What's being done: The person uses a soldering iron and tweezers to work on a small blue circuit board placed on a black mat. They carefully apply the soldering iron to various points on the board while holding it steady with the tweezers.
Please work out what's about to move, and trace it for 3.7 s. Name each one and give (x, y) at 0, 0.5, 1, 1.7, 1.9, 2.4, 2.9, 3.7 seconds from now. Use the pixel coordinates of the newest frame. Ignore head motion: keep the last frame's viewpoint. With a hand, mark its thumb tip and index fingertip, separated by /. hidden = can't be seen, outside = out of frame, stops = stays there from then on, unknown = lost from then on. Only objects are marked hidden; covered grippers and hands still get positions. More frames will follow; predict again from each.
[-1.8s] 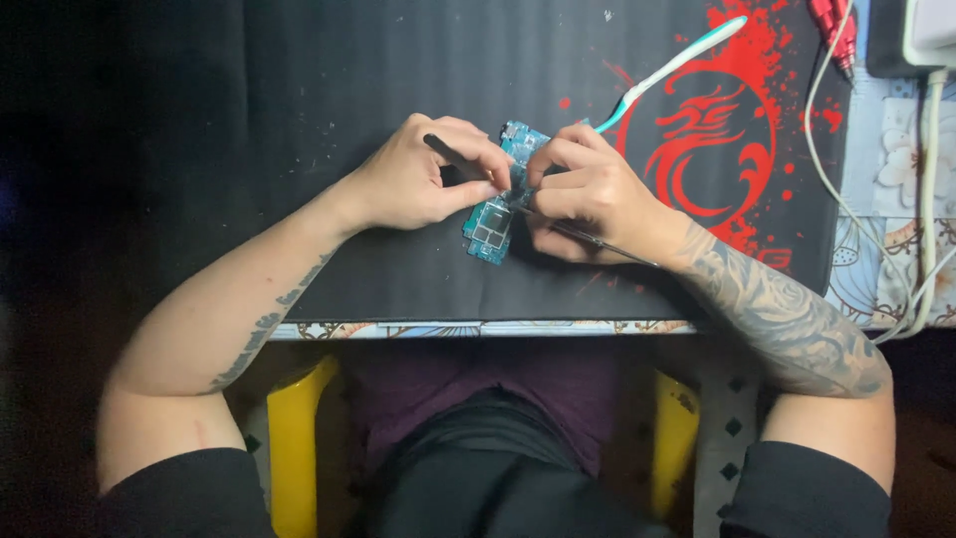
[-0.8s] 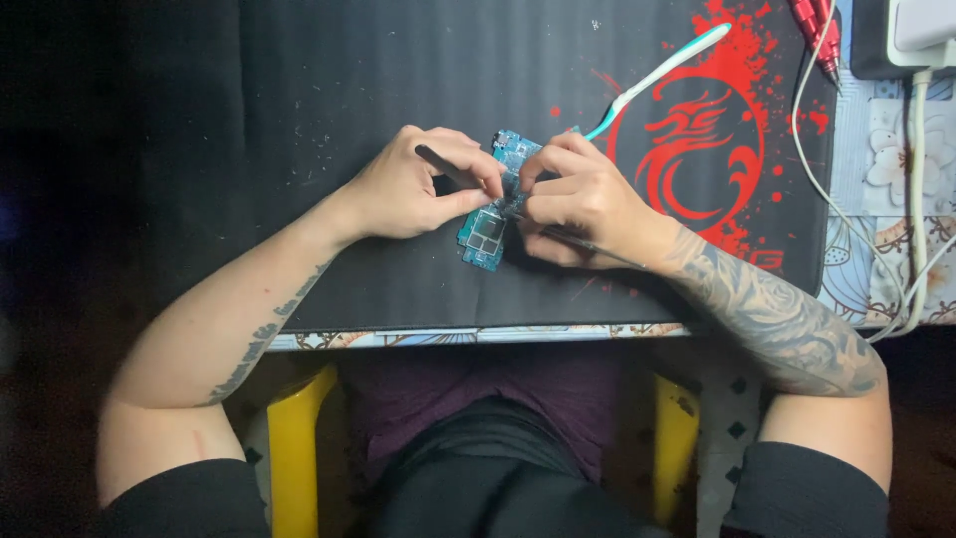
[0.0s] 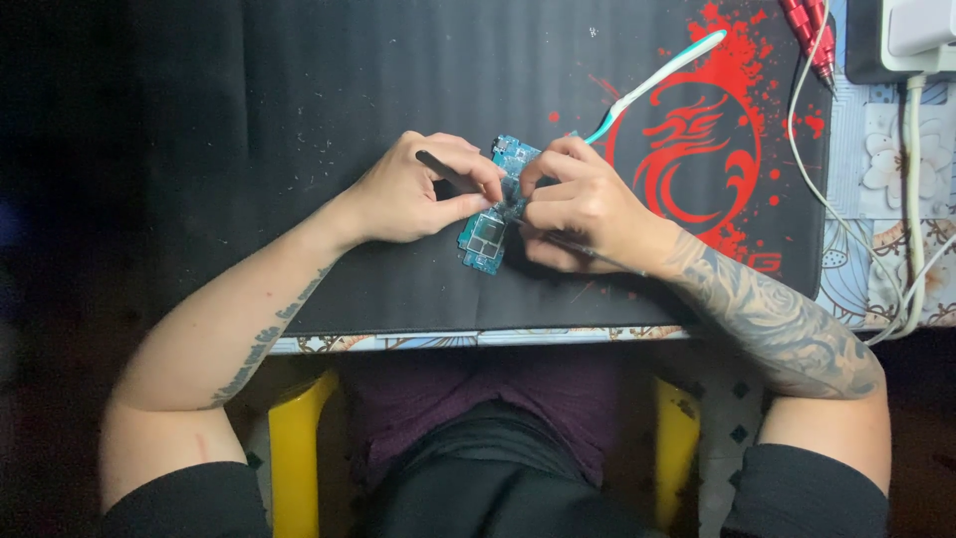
black tweezers: (453, 178) (452, 178) (452, 176) (451, 175) (451, 175) (452, 176) (433, 159) (445, 171)
left hand: (490, 200)/(497, 201) (491, 200)/(496, 201) (487, 198)/(496, 201) (490, 199)/(495, 200) (490, 198)/(495, 202) (488, 198)/(497, 201) (481, 185)/(482, 184) (480, 194)/(485, 194)
right hand: (516, 237)/(547, 238) (514, 239)/(546, 236) (515, 237)/(547, 237) (513, 233)/(543, 237) (513, 235)/(543, 236) (510, 239)/(539, 237) (517, 220)/(552, 227) (510, 228)/(528, 232)

